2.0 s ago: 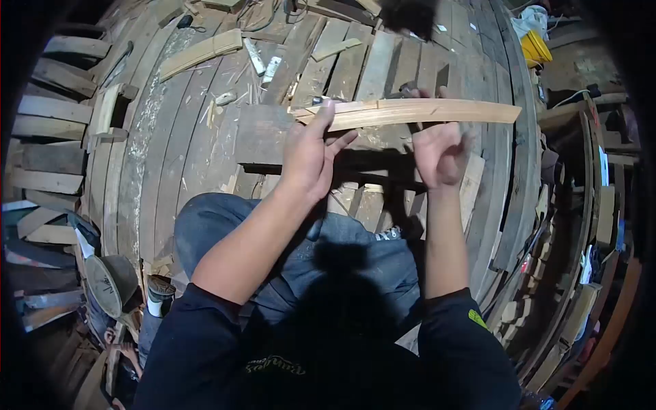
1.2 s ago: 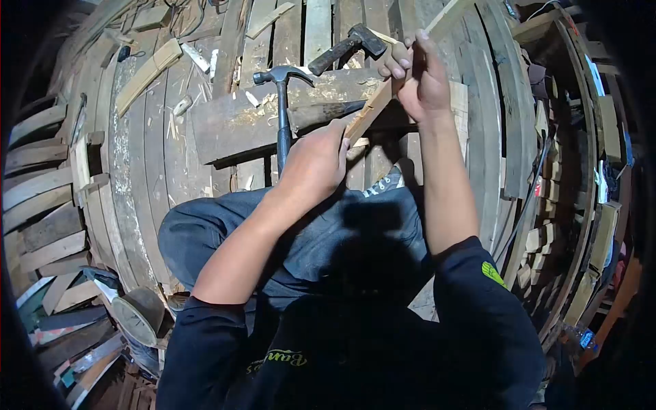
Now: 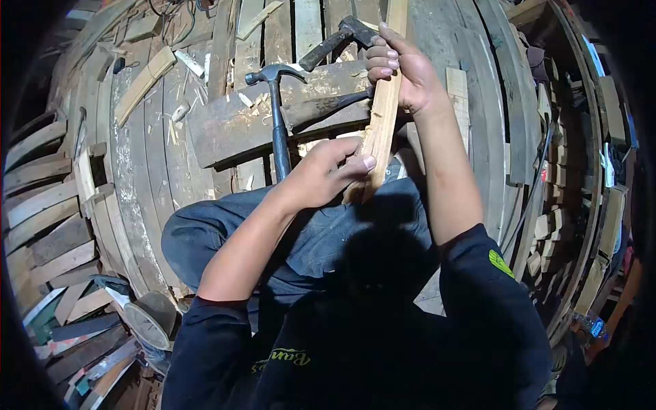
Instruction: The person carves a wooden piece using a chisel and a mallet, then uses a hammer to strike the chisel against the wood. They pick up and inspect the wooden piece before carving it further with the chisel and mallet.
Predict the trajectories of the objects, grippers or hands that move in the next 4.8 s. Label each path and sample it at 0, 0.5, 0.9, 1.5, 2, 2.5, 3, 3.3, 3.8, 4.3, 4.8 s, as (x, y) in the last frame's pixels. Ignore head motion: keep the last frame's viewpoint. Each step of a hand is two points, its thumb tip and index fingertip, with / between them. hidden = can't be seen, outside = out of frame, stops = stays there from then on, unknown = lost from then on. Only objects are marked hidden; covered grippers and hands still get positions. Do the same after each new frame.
long notched pale wooden slat: (387, 90) (392, 91) (386, 92) (375, 77) (377, 75) (353, 79) (392, 71) (403, 66) (429, 66) (430, 74) (413, 59)
small wood splinter: hidden hidden (370, 135) hidden hidden (257, 43) stops
left hand: (375, 159)/(369, 166) (376, 157)/(371, 162) (365, 153)/(358, 160) (323, 145)/(311, 148) (322, 108)/(332, 103) (325, 109)/(336, 111) (330, 121)/(338, 129) (332, 125)/(334, 127) (341, 129)/(339, 120) (335, 118)/(349, 114) (344, 129)/(346, 106)
right hand: (382, 25)/(395, 46) (396, 22)/(399, 41) (375, 30)/(383, 46) (347, 49)/(354, 61) (391, 26)/(381, 38) (367, 32)/(357, 43) (420, 25)/(411, 32) (435, 25)/(425, 32) (485, 37)/(451, 36) (490, 46)/(458, 31) (477, 35)/(444, 19)

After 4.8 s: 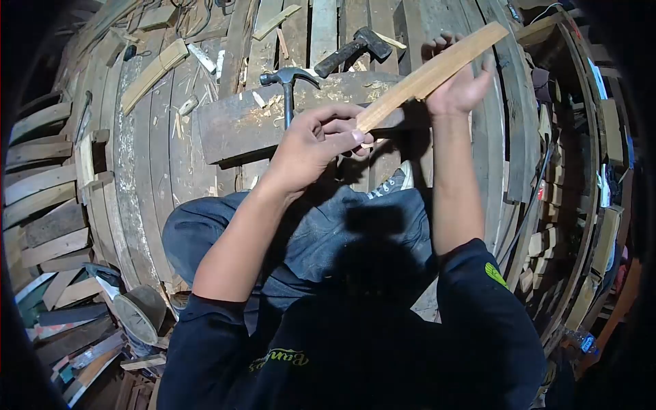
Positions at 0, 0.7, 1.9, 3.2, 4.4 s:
long notched pale wooden slat: (430, 76) (432, 79) (433, 71) (433, 68) (379, 82)
left hand: (362, 137)/(364, 115) (355, 127)/(359, 118) (345, 115)/(346, 108) (335, 115)/(332, 103) (350, 115)/(380, 150)
right hand: (491, 57)/(461, 40) (483, 57)/(462, 44) (469, 51)/(482, 57) (473, 53)/(480, 55) (399, 49)/(401, 33)

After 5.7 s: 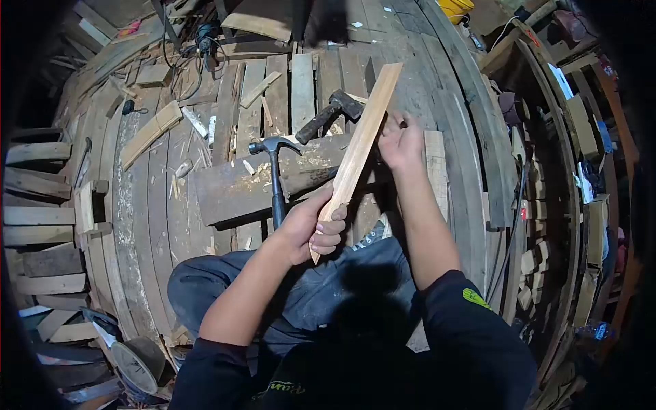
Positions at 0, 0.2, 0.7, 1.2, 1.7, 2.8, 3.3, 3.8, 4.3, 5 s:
long notched pale wooden slat: (361, 149) (358, 155) (379, 136) (373, 135) (376, 136) (366, 154) (365, 157) (365, 159) (381, 154) (431, 137)
wooden-handled chisel: (322, 175) (322, 175) (322, 175) (322, 175) (322, 175) (322, 175) (322, 175) (322, 175) (322, 175) (346, 171)
left hand: (331, 183)/(333, 218) (331, 186)/(336, 218) (346, 203)/(343, 186) (332, 198)/(326, 178) (337, 199)/(331, 180) (337, 194)/(345, 194) (342, 202)/(345, 199) (341, 196)/(346, 200) (317, 177)/(335, 180) (330, 192)/(324, 168)
right hand: (407, 112)/(391, 109) (395, 107)/(368, 100) (406, 101)/(396, 95) (412, 101)/(403, 86) (417, 100)/(408, 89) (398, 104)/(407, 90) (395, 103)/(407, 89) (397, 103)/(404, 88) (417, 103)/(421, 92) (479, 123)/(489, 127)

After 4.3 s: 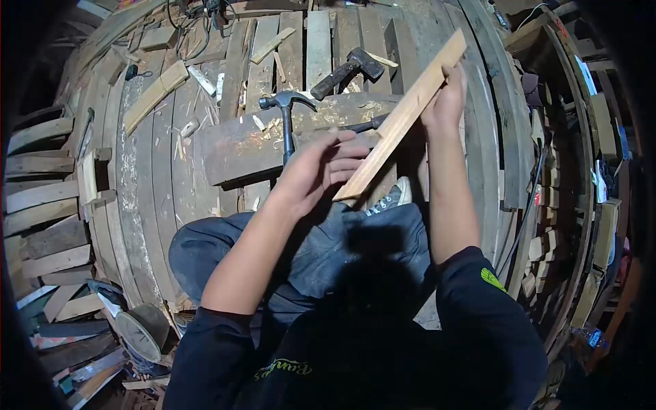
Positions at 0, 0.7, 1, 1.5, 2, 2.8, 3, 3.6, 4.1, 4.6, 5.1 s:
long notched pale wooden slat: (404, 115) (453, 102) (443, 99) (381, 116) (384, 115) stops
wooden-handled chisel: (346, 130) (365, 130) (352, 137) (313, 201) (288, 214) (318, 103) (313, 106) (329, 113) (336, 113) (322, 109) (312, 111)
left hand: (336, 132)/(355, 138) (346, 151)/(341, 125) (341, 146)/(329, 153) (297, 201)/(303, 200) (230, 174)/(278, 149) (331, 113)/(307, 106) (325, 119)/(299, 107) (337, 127)/(319, 114) (344, 121)/(323, 112) (330, 107)/(303, 104) (310, 96)/(287, 97)
right hand: (446, 66)/(450, 55) (507, 97)/(517, 103) (491, 85)/(499, 87) (395, 101)/(410, 81) (370, 146)/(356, 127) (366, 132)/(358, 115) (363, 133)/(355, 116) (358, 135)/(359, 111) (363, 134)/(358, 110) (365, 132)/(358, 109) (369, 126)/(359, 111)

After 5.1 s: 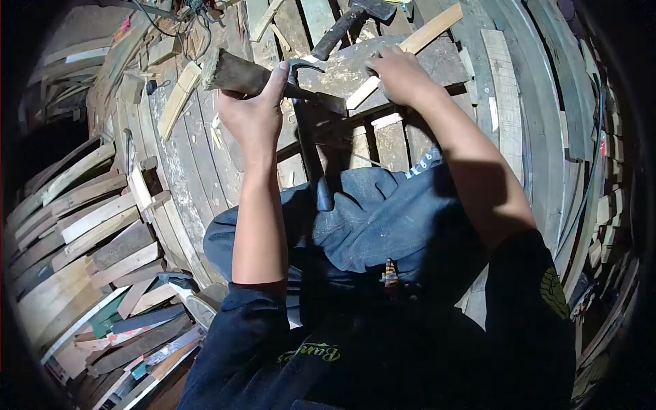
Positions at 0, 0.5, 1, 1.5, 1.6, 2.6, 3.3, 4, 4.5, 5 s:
wooden-handled chisel: (277, 86) (289, 78) (307, 56) (324, 63) (323, 63) (324, 73) (317, 87) (317, 81) stops
claw hammer with dark handle: (306, 135) (306, 135) (306, 135) (307, 136) (307, 134) (171, 254) (255, 273) (220, 282) (201, 284) hidden
left hand: (283, 66)/(262, 76) (315, 68)/(290, 68) (328, 113)/(292, 83) (335, 159)/(310, 158) (334, 158)/(316, 157) (213, 276)/(244, 262) (281, 264)/(292, 278) (231, 258)/(262, 274) (256, 283)/(249, 263) unknown
right hand: (386, 76)/(370, 61) (281, 71)/(285, 18) (277, 79)/(282, 16) (296, 68)/(281, 26) (287, 80)/(282, 20) (276, 92)/(281, 29) (278, 113)/(275, 64) (281, 103)/(279, 52) (283, 109)/(284, 50) (284, 113)/(291, 43)

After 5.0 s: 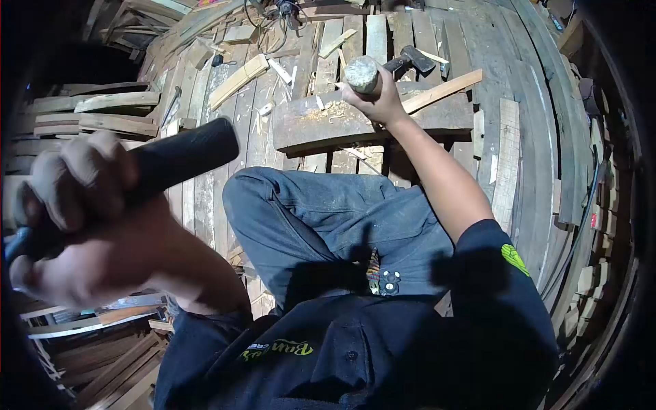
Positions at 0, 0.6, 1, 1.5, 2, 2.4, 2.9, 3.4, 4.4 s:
long notched pale wooden slat: (428, 96) (428, 96) (428, 96) (428, 96) (428, 96) (428, 96) (428, 96) (428, 96) (409, 101)
wooden-handled chisel: (367, 86) (371, 83) (371, 88) (369, 88) (377, 84) (428, 64) (453, 64) (456, 62) (497, 66)
claw hammer with dark handle: (41, 241) (47, 181) (314, 133) (275, 116) (252, 114) (269, 131) (316, 132) (340, 147) (350, 154)
right hand: (340, 97)/(358, 59) (346, 92)/(358, 68) (346, 91)/(352, 77) (343, 97)/(356, 68) (352, 89)/(359, 67) (443, 39)/(445, 42) (482, 41)/(486, 46) (484, 41)/(487, 44) (533, 61)/(532, 67)

